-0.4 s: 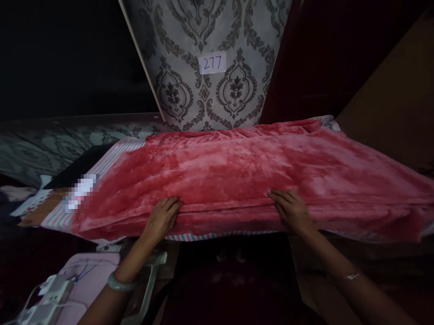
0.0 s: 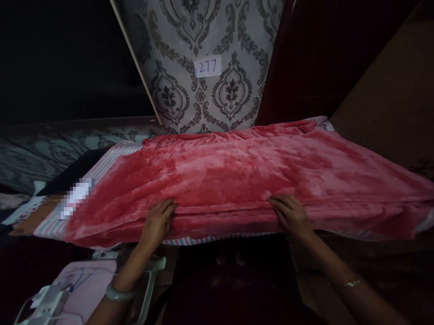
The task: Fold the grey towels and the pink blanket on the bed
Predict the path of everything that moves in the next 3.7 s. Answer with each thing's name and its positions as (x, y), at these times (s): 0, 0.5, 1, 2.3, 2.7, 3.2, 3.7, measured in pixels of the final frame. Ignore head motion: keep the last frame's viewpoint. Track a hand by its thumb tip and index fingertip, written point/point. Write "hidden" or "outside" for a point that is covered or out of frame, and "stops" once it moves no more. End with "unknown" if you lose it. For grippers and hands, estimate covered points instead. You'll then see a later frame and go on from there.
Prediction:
pink fleece blanket: (234, 183) (232, 185) (228, 180) (205, 188) (202, 183) (196, 179) (185, 173)
left hand: (170, 212)/(179, 206) (209, 210)/(214, 195) (217, 217)/(218, 200) (61, 236)/(70, 231) (64, 238)/(67, 244) (48, 241)/(68, 234) (72, 235)/(76, 232)
right hand: (274, 205)/(265, 201) (237, 196)/(230, 186) (214, 192)/(205, 189) (214, 199)/(207, 195) (213, 198)/(205, 196) (160, 159)/(156, 160) (131, 164)/(138, 166)

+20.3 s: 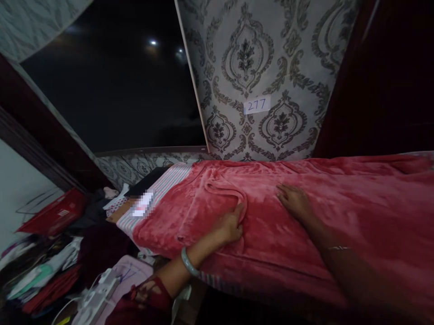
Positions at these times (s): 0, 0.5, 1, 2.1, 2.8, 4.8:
pink fleece blanket: (298, 226) (298, 221) (300, 218) (297, 218) (289, 215) (249, 209)
left hand: (239, 228)/(242, 203) (241, 244)/(246, 225) (252, 245)/(261, 233) (227, 179)/(226, 171) (219, 179)/(216, 174) (192, 219)/(191, 210)
right hand: (276, 193)/(274, 187) (229, 192)/(222, 183) unknown

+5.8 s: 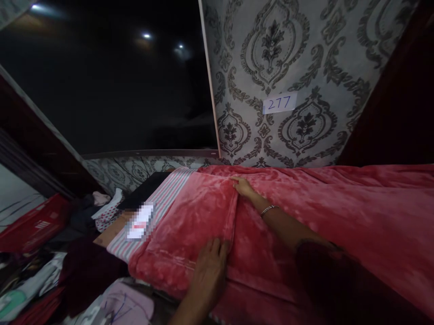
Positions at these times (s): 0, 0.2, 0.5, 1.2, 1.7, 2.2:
pink fleece blanket: (295, 235) (295, 233) (290, 230) (289, 226) (280, 225) (307, 226)
left hand: (216, 259)/(227, 243) (221, 240)/(228, 234) (211, 183)/(211, 175) (207, 184)/(205, 178) (240, 198)/(237, 188) (277, 210)/(274, 202)
right hand: (234, 185)/(230, 177) (229, 184)/(230, 175) (212, 192)/(216, 177) (215, 197)/(221, 184) (297, 213)/(294, 200) outside

